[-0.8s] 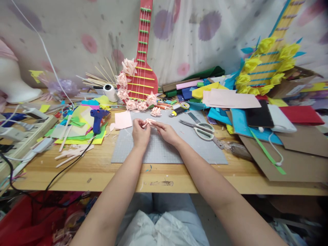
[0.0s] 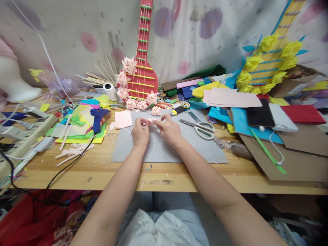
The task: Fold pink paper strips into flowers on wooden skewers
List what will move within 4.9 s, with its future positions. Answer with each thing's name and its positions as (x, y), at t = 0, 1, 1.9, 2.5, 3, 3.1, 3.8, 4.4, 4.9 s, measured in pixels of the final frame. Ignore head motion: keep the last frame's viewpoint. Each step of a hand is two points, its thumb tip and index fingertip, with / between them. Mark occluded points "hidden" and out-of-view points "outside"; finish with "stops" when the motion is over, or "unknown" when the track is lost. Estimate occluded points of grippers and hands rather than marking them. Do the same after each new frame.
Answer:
left hand: (148, 123)/(145, 121) (149, 124)/(146, 121) (151, 126)/(150, 124) stops

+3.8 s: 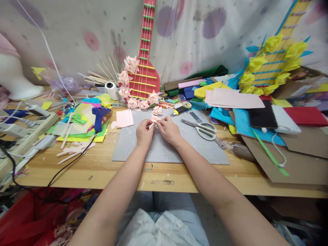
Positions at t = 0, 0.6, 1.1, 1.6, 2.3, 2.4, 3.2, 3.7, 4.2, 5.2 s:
wooden skewer: hidden hidden hidden (153, 125) (147, 120) (148, 119) (160, 124) hidden hidden hidden
left hand: (154, 124)/(153, 124) (153, 122)/(151, 124) (154, 122)/(152, 123) (147, 122)/(144, 123) (145, 122)/(142, 119) (145, 121)/(141, 118) (146, 123)/(145, 119) (154, 126)/(153, 121) (155, 127)/(157, 120) (152, 125)/(154, 120)
right hand: (157, 124)/(156, 124) (156, 124)/(156, 124) (157, 122)/(156, 122) (158, 125)/(159, 124) (160, 125)/(160, 129) (161, 125)/(161, 128) (162, 125)/(163, 128) (159, 128)/(155, 124) stops

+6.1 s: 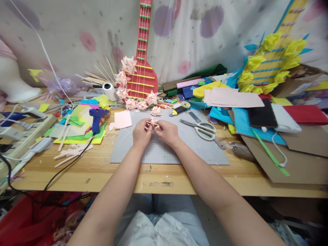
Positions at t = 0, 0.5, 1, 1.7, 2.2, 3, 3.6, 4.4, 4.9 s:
pink paper flower: (154, 123) (154, 123) (154, 123) (154, 123) (153, 123) (155, 125) (157, 129) stops
left hand: (151, 126)/(152, 121) (151, 126)/(152, 121) (151, 126)/(152, 121) (151, 126)/(152, 121) (151, 126)/(152, 121) (151, 127)/(154, 125) (152, 126)/(154, 128) stops

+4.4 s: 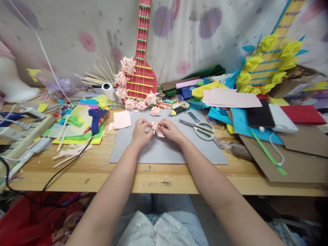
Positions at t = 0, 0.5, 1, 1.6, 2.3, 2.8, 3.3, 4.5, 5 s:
left hand: (152, 128)/(153, 128) (152, 129)/(153, 128) (152, 128)/(152, 128) (154, 127)/(153, 127) (155, 127)/(155, 127) (155, 128)/(155, 128) (155, 128)/(155, 128) (154, 126)/(154, 128) (159, 127)/(155, 127)
right hand: (158, 126)/(158, 129) (158, 128)/(157, 129) (161, 123)/(161, 126) (156, 124)/(163, 132) (156, 125)/(164, 137) (159, 128)/(159, 127) stops

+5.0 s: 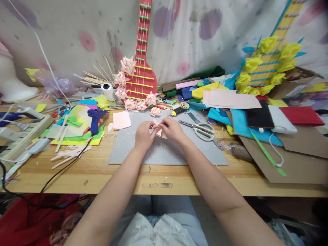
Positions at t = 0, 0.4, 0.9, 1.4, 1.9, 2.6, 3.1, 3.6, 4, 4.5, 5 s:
pink paper flower: (158, 130) (158, 129) (158, 129) (156, 126) (155, 117) (159, 119) (159, 121) (154, 119) (153, 119) (149, 123) (151, 122)
wooden skewer: hidden hidden hidden hidden (163, 119) (165, 138) (165, 138) (161, 116) (161, 117) (155, 130) (157, 128)
left hand: (159, 128)/(155, 127) (155, 129)/(156, 129) (154, 130)/(155, 129) (155, 123)/(157, 126) (152, 122)/(153, 123) (156, 123)/(155, 123) (155, 122)/(154, 123) (153, 120)/(150, 122) (152, 119)/(149, 122) (147, 120)/(144, 124) (151, 123)/(147, 121)
right hand: (160, 125)/(161, 127) (160, 124)/(161, 127) (161, 123)/(162, 125) (159, 123)/(157, 125) (158, 122)/(162, 117) (160, 121)/(161, 117) (160, 117)/(162, 120) (154, 129)/(159, 124) (154, 131)/(159, 126) (153, 130)/(161, 133) (156, 127)/(163, 132)

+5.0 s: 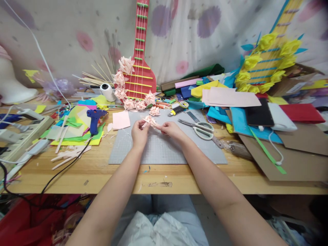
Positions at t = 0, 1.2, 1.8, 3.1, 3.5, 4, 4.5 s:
pink paper flower: (150, 122) (149, 122) (148, 128) (150, 124) stops
left hand: (150, 123)/(146, 121) (144, 124)/(138, 121) (145, 126)/(140, 125) (151, 127)/(142, 120) (147, 126)/(136, 118) (147, 124)/(138, 120) (146, 124)/(140, 122)

